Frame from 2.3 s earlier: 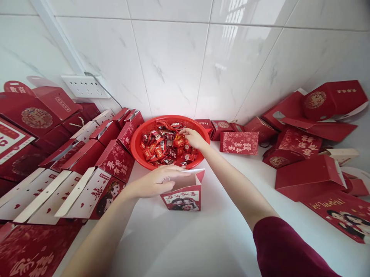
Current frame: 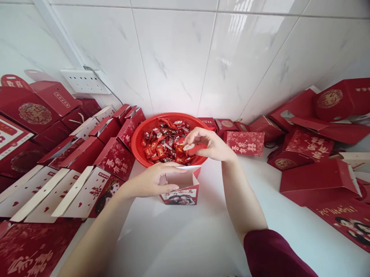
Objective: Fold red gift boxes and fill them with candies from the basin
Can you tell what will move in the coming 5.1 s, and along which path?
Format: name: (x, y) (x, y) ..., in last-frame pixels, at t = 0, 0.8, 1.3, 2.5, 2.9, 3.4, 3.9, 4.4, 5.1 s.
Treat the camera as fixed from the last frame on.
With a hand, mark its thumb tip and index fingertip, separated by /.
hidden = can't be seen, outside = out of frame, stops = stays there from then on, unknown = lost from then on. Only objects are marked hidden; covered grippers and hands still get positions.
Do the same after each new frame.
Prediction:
small red candy with round emblem: (190, 146) (189, 195) stops
small orange-red candy: hidden hidden hidden (190, 166) (198, 179) (172, 196) stops
left hand: (180, 188)/(190, 170) (184, 193)/(198, 174) (184, 190)/(197, 171) (185, 192)/(196, 176) (189, 211)/(203, 180) (188, 200)/(200, 177) (187, 201)/(199, 180) stops
right hand: (192, 151)/(192, 146) (194, 154)/(189, 160) (183, 169)/(174, 169) (198, 172)/(185, 167) (206, 175)/(194, 174) (181, 164)/(175, 165) (162, 159)/(153, 150) (182, 161)/(174, 157) (181, 149)/(175, 150)

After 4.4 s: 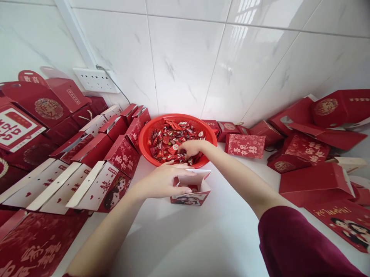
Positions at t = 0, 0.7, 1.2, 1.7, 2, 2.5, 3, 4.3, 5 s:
red gift box with couple picture: (190, 190) (192, 189) (195, 197) (196, 197) (196, 195) (196, 192) (193, 194) (196, 194) (196, 191)
dark red snack packet with pale lettering: hidden (184, 155) (185, 153) (182, 152) (180, 152) (188, 143) (196, 177) (189, 160) (198, 182)
left hand: (195, 194)/(207, 174) (194, 195)/(205, 174) (196, 215)/(212, 186) (196, 214)/(211, 187) (198, 213)/(213, 185) (195, 204)/(208, 180) (192, 191)/(197, 175) (193, 169)/(190, 172) (182, 173)/(188, 162)
right hand: (187, 160)/(178, 156) (187, 148)/(181, 148) (193, 138)/(189, 137) (189, 153)/(182, 145) (186, 147)/(188, 146) (190, 137)/(194, 140) (197, 176)/(196, 173) (197, 169)/(203, 169) (210, 174)/(206, 176)

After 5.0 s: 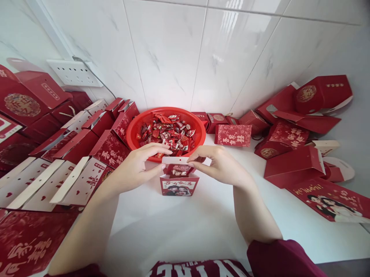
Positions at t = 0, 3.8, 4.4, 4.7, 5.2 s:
red gift box with couple picture: (179, 180) (67, 229) stops
plain red gift box with handle slot: (292, 167) (273, 163) (232, 203) (232, 212) (225, 197)
left hand: (165, 164)/(172, 153) (186, 180)/(193, 177) (211, 174)/(233, 174) (212, 189)/(217, 186) (206, 178)/(214, 169)
right hand: (191, 163)/(188, 165) (288, 153)/(282, 141) (248, 176)/(250, 188) (242, 194)/(230, 181) (226, 172)/(218, 173)

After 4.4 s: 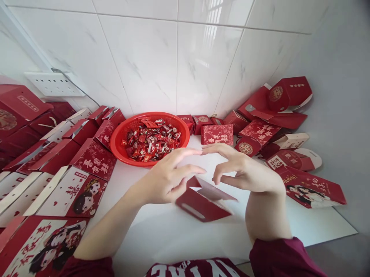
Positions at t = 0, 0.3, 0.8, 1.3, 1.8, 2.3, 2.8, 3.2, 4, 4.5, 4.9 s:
plain red gift box with handle slot: (203, 200) (203, 209) (195, 195) (183, 179) (182, 179) (182, 181) (181, 180) (177, 186) (158, 180) (165, 182) (163, 183)
left hand: (184, 175)/(203, 173) (187, 189)/(192, 185) (180, 179)/(187, 170) (172, 168)/(177, 166) (176, 170)/(175, 173) (177, 170)/(175, 179) (174, 193)/(179, 169) (170, 203)/(175, 171) (150, 179)/(159, 164) (154, 189)/(173, 172) (156, 189)/(171, 175)
right hand: (218, 174)/(220, 185) (212, 191)/(202, 180) (199, 172)/(193, 174) (189, 164)/(178, 160) (187, 169)/(176, 161) (186, 167)/(187, 175) (192, 188)/(176, 166) (187, 208)/(169, 169) (169, 167)/(156, 162) (161, 160)/(159, 167) (156, 133)/(149, 134)

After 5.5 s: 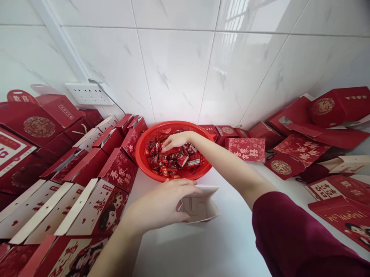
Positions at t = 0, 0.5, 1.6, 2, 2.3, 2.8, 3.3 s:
red snack packet with gold emblem: hidden (194, 162) (193, 153) (191, 154) (195, 157) (200, 162) (212, 174)
left hand: (202, 219)/(212, 200) (192, 219)/(211, 197) (186, 155)/(192, 156) (186, 159)/(191, 153) (189, 163)/(195, 155) (190, 164)/(184, 171) (195, 189)/(181, 201)
right hand: (165, 151)/(163, 151) (192, 161)/(190, 159) (205, 173)/(194, 175) (203, 165)/(203, 163) (202, 172)/(201, 176) (209, 168)/(206, 165) (230, 190)/(219, 173)

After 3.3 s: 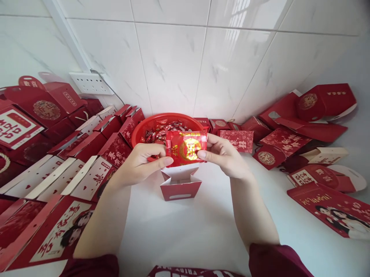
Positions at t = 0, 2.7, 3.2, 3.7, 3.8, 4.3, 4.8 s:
right hand: (197, 157)/(191, 146) (177, 183)/(178, 182) (182, 190)/(179, 197) (193, 135)/(188, 136) (194, 135)/(189, 136) (186, 140)/(185, 142) (186, 138)/(186, 141)

